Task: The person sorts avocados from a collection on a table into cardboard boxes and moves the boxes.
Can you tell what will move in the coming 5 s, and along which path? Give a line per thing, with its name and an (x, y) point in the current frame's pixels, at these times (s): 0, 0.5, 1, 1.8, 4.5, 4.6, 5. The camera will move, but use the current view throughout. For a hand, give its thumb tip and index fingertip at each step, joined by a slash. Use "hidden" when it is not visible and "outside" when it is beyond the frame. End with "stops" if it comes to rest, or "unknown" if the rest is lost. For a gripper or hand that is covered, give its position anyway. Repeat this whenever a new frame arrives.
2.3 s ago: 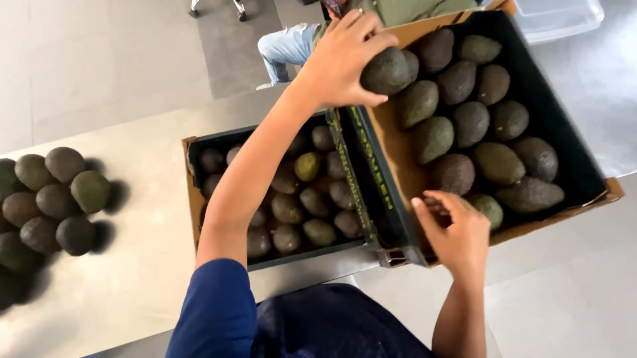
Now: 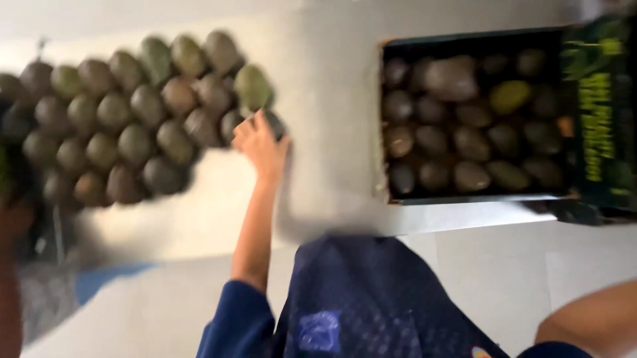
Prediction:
small dark avocado: outside outside outside outside (249, 37) (252, 38) (249, 43)
left hand: (288, 139)/(260, 112) (280, 131)/(250, 107) (568, 35)/outside outside (267, 45)/(235, 17) (270, 45)/(240, 12) (396, 23)/outside

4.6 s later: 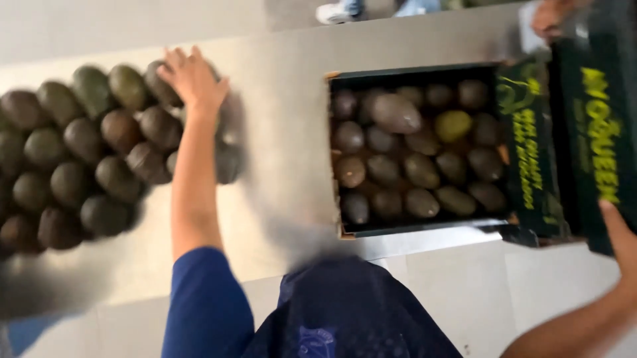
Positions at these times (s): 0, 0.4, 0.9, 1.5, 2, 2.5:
olive green avocado: outside outside outside (580, 59) outside (518, 133)
left hand: (226, 80)/(191, 46) (350, 69)/(341, 31) outside (621, 82)/(619, 34) outside (593, 150)/(568, 108)
right hand: (603, 220)/(622, 221) (599, 206)/(633, 221) (600, 226)/outside (607, 235)/outside (606, 238)/outside (610, 230)/outside

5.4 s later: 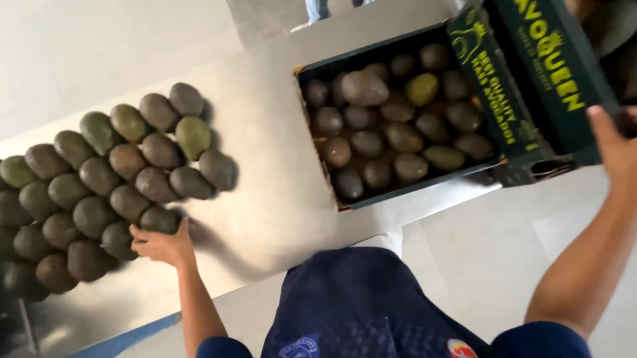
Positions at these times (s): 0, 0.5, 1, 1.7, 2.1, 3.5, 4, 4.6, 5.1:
green avocado: (600, 29) (600, 29) (605, 20) outside (560, 12) (187, 205) (184, 204) (175, 207) (179, 206)
left hand: (187, 220)/(130, 227) (329, 114)/(297, 101) (608, 30)/outside outside (602, 15)/outside (206, 204)/(170, 203) (201, 208)/(167, 204) (196, 206)/(159, 204) (202, 203)/(160, 205)
right hand: (598, 127)/(610, 126) (596, 103)/(615, 104) (596, 110)/(634, 82) (607, 111)/outside (597, 108)/(621, 95) unknown

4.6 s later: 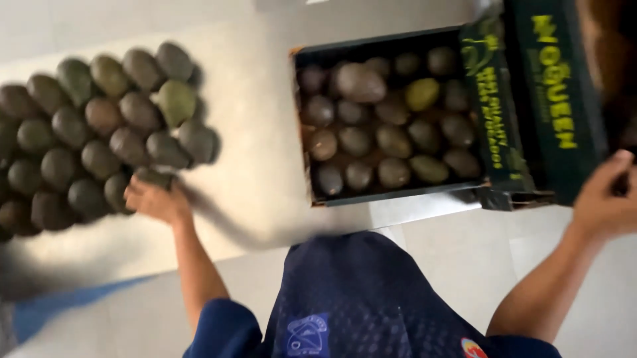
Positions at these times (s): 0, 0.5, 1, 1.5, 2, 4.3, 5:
brown avocado: (629, 122) (629, 122) (629, 122) (618, 122) outside (211, 48) (208, 47)
left hand: (176, 183)/(136, 176) (182, 181)/(136, 177) (504, 44)/(519, 10) (636, 135)/(620, 92) outside (230, 60)/(203, 42) (229, 67)/(196, 30)
right hand: (619, 176)/(612, 178) (616, 158)/(605, 179) (615, 162)/(629, 166) (614, 166)/outside (614, 171)/outside unknown

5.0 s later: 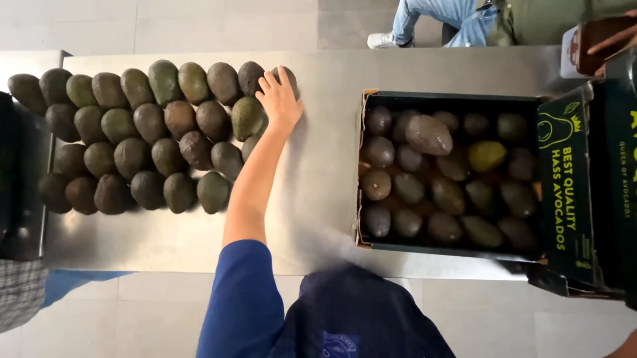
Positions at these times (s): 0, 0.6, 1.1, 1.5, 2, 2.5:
brown avocado: (284, 83) (268, 81) stops
left hand: (298, 103)/(277, 66) (442, 122)/(441, 83) outside outside outside outside

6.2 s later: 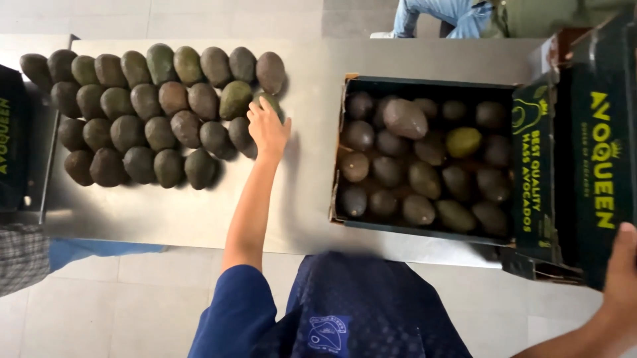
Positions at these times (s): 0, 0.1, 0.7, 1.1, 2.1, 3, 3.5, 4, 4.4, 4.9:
large pear-shaped avocado: outside outside outside outside outside outside outside outside (571, 160) (481, 212)
left hand: (290, 121)/(259, 98) (297, 121)/(269, 98) (462, 125)/(457, 99) outside outside outside outside outside (602, 199)/(618, 130) (507, 248)/(505, 185)
right hand: (617, 253)/(625, 257) (608, 252)/(615, 261) (609, 239)/outside (619, 253)/outside (636, 259)/outside outside outside outside outside (481, 244)/(555, 211)

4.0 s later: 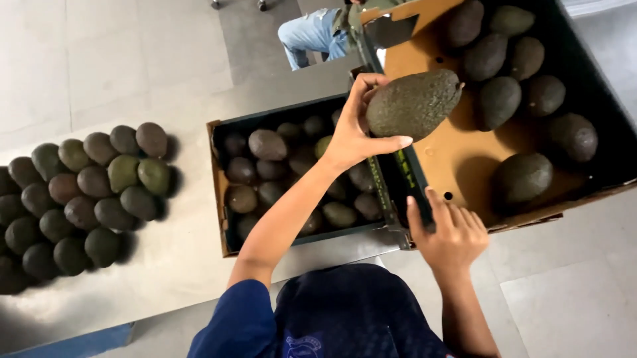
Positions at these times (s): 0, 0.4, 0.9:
large pear-shaped avocado: (413, 104) (338, 147) (296, 211)
left hand: (405, 143)/(389, 83) (325, 173)/(330, 118) (299, 234)/(285, 183)
right hand: (415, 196)/(430, 189) (408, 201)/(435, 191) (294, 237)/(308, 192)

